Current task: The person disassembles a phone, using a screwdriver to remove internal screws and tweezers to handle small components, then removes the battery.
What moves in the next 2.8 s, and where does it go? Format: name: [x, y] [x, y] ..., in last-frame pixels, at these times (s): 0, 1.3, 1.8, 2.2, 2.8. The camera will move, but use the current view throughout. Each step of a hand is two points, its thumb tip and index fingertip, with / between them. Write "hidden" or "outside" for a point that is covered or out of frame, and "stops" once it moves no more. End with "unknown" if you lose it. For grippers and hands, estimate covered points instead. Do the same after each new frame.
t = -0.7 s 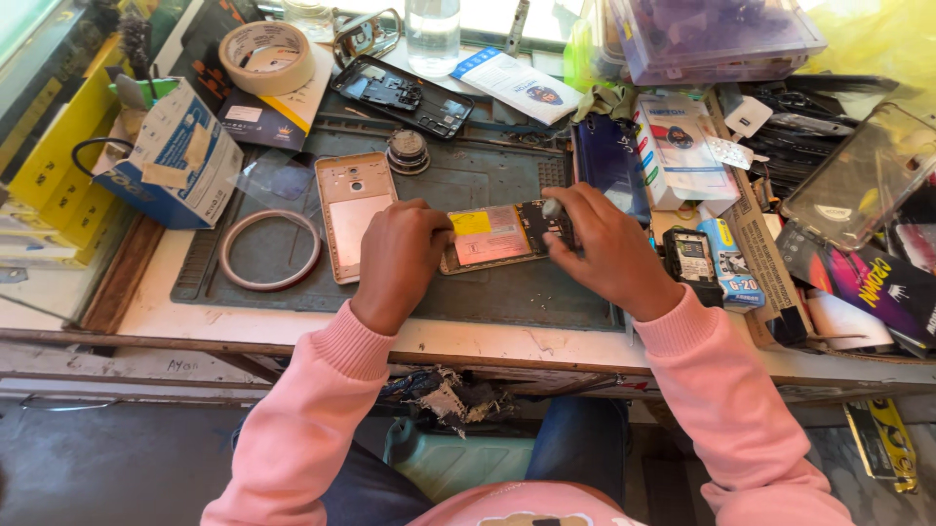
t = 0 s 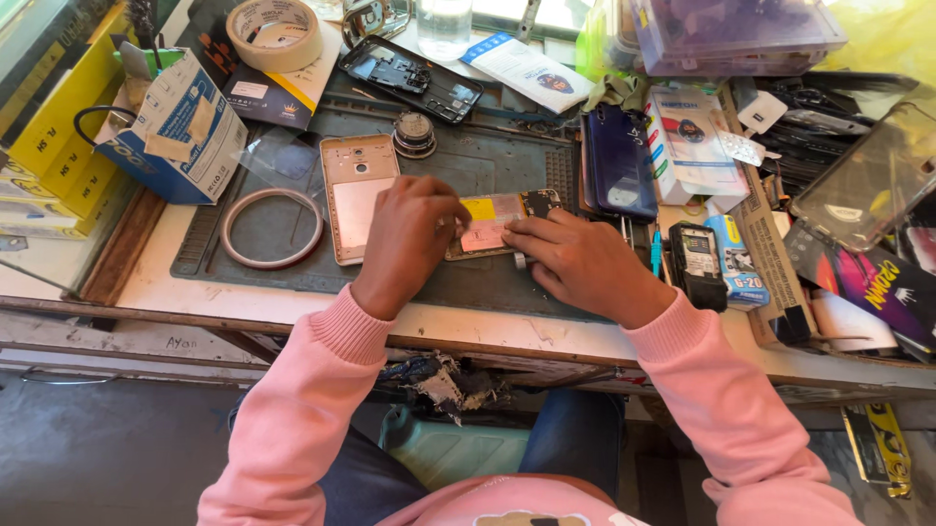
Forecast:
silver precision screwdriver: [521, 256] [631, 235] [634, 250] [634, 254] [620, 255]
left hand: [457, 232]/[461, 218] [472, 245]/[520, 233] [519, 245]/[548, 221] [513, 244]/[552, 236] [516, 245]/[552, 237]
right hand: [534, 267]/[507, 236] [619, 239]/[643, 196] [612, 265]/[657, 222] [609, 267]/[672, 229] [594, 268]/[653, 226]

